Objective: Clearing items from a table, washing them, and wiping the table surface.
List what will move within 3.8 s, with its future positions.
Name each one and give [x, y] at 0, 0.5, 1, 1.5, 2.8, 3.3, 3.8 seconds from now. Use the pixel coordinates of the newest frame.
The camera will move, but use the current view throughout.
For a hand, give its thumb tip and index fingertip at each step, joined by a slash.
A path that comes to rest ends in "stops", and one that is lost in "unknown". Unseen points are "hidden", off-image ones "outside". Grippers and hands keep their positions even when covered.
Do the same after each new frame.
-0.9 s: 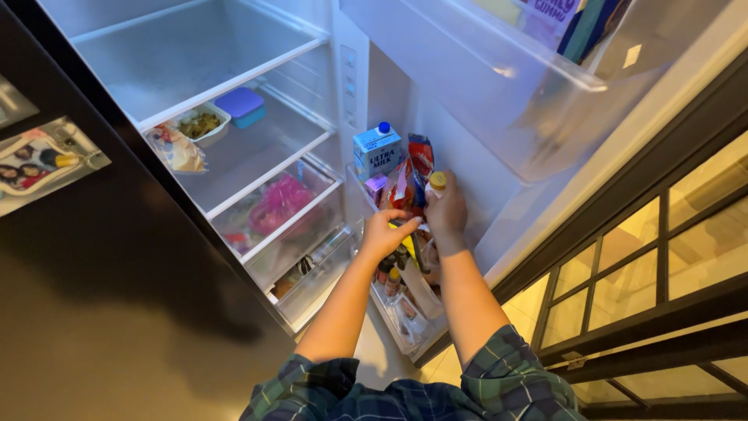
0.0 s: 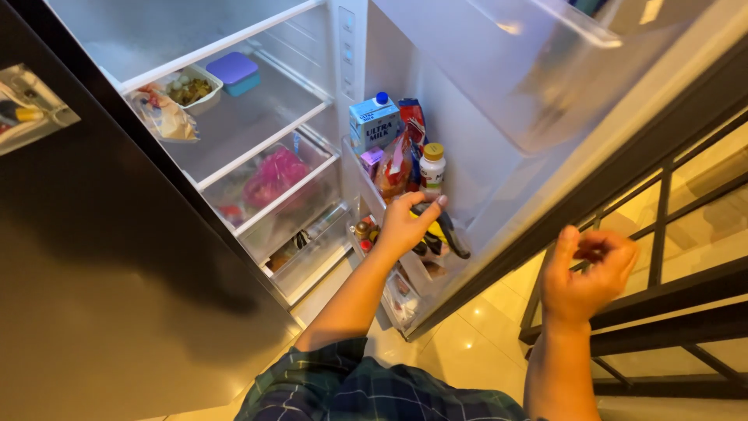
gray and yellow cloth: [437, 230] [412, 292] [317, 326] [235, 320] outside outside hidden
dark refrigerator door with shelves: [526, 164] [497, 159] [346, 178] [313, 126] hidden hidden hidden
left hand: [442, 200]/[442, 200] [401, 267]/[404, 264] [324, 334]/[300, 314] [237, 338]/[213, 313] outside outside unknown
right hand: [573, 227]/[587, 239] [536, 252]/[526, 251] [363, 284]/[353, 254] [261, 329]/[246, 298] outside unknown

